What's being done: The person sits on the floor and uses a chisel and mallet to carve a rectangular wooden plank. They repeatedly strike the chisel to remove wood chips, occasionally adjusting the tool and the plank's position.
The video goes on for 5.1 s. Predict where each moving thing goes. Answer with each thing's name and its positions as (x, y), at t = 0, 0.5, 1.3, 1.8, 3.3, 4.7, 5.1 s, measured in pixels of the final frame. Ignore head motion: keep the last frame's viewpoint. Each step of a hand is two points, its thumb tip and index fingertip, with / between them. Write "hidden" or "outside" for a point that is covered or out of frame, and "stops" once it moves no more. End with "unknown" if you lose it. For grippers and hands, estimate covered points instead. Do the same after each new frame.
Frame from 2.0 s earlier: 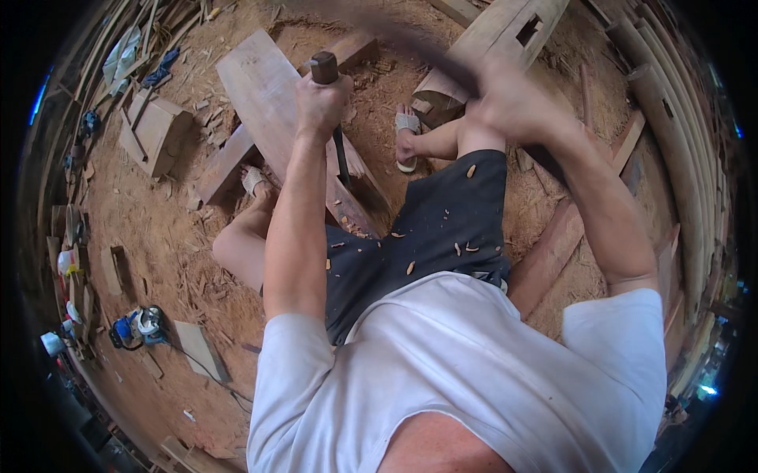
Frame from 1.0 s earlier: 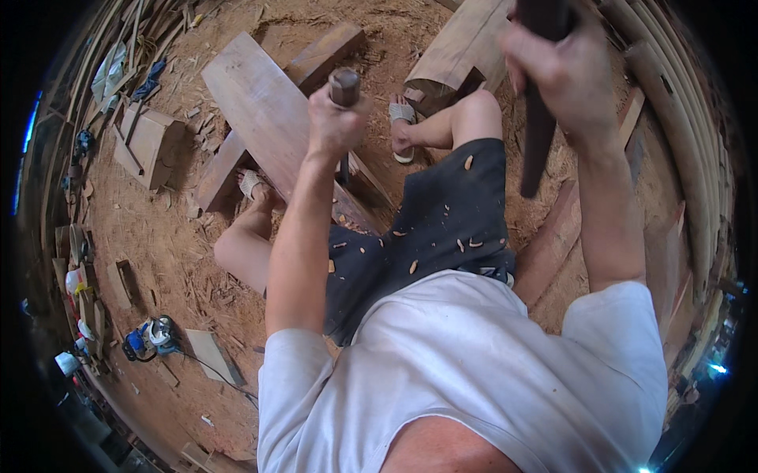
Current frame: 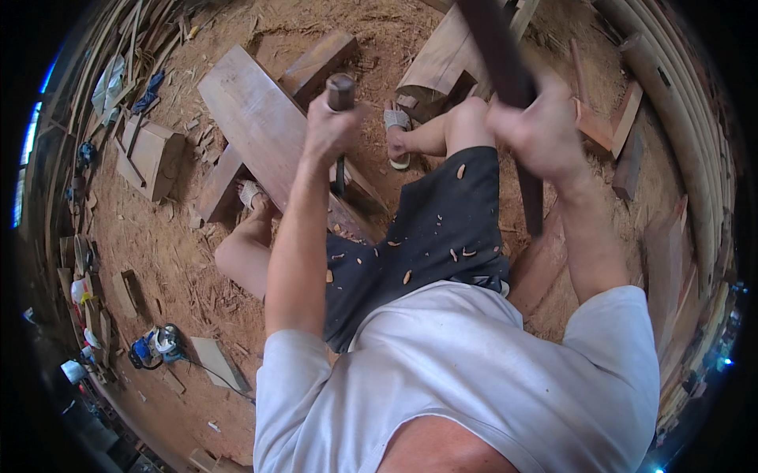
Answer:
metal-capped wood chisel: (340, 132) (315, 140) (275, 150) (290, 143) (309, 153) (250, 137) (256, 145)
long dark wooden club mallet: (512, 83) (433, 100) outside (341, 49) (380, 73) (478, 113) (472, 114)
left hand: (361, 109)/(354, 109) (326, 103)/(315, 98) (270, 102)/(265, 112) (289, 103)/(286, 107) (312, 114)/(308, 117) (233, 67)/(225, 88) (241, 84)/(229, 102)
right hand: (495, 105)/(498, 81) (473, 162)/(470, 124) outside (350, 78)/(329, 50) (416, 103)/(407, 76) (495, 152)/(497, 134) (495, 150)/(497, 132)

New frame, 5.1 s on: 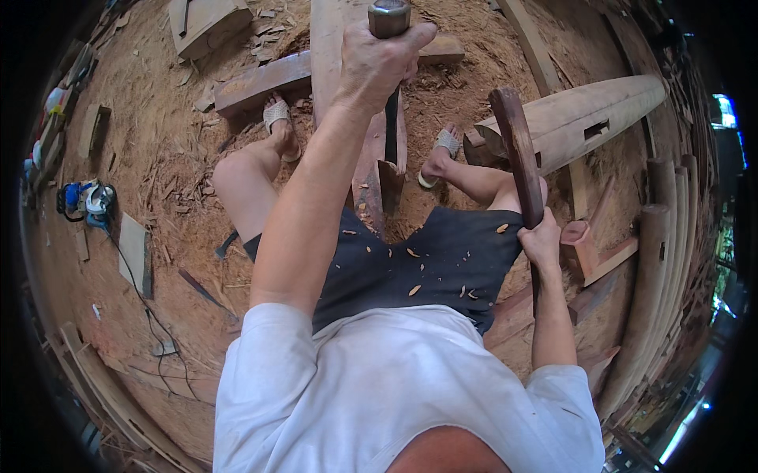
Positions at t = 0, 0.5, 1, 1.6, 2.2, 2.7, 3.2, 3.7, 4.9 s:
metal-capped wood chisel: (391, 85) (372, 90) (370, 94) (378, 95) (405, 96) (394, 95) (397, 97) (402, 95) (384, 102)
long dark wooden club mallet: (527, 189) (529, 187) (530, 187) (580, 137) (665, 92) (679, 51) (679, 37) (681, 64) (601, 52)
left hand: (430, 25)/(407, 29) (400, 32)/(388, 44) (394, 36)/(380, 42) (407, 51)/(398, 60) (445, 63)/(437, 65) (425, 58)/(416, 61) (428, 53)/(421, 53) (436, 63)/(434, 55) (412, 63)/(407, 60)
right hand: (526, 228)/(535, 215) (527, 227)/(537, 216) (528, 227)/(538, 214) (555, 184)/(564, 175) (620, 77)/(628, 53) (636, 16)/(639, 11) unknown

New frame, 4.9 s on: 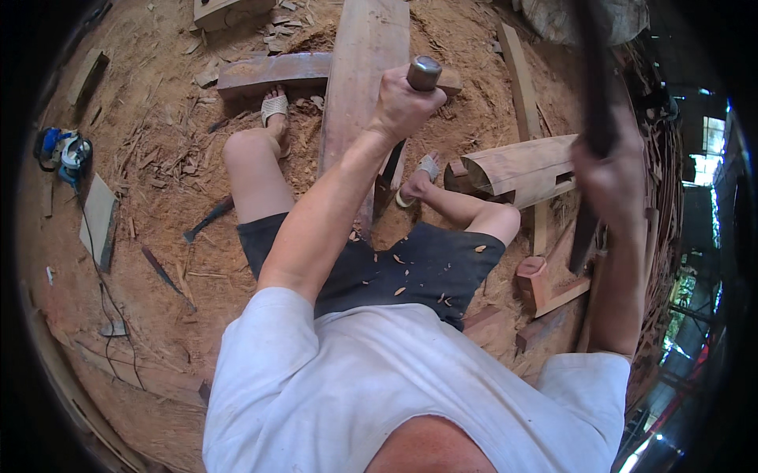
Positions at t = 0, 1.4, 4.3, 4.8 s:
long dark wooden club mallet: (598, 124) (591, 123) (655, 195) (495, 140)
left hand: (437, 94)/(434, 91) (440, 87)/(444, 79) (443, 115)/(435, 113) (439, 113)/(432, 112)
right hand: (579, 145)/(583, 124) (573, 167)/(575, 144) (681, 131)/(680, 129) (534, 186)/(529, 152)

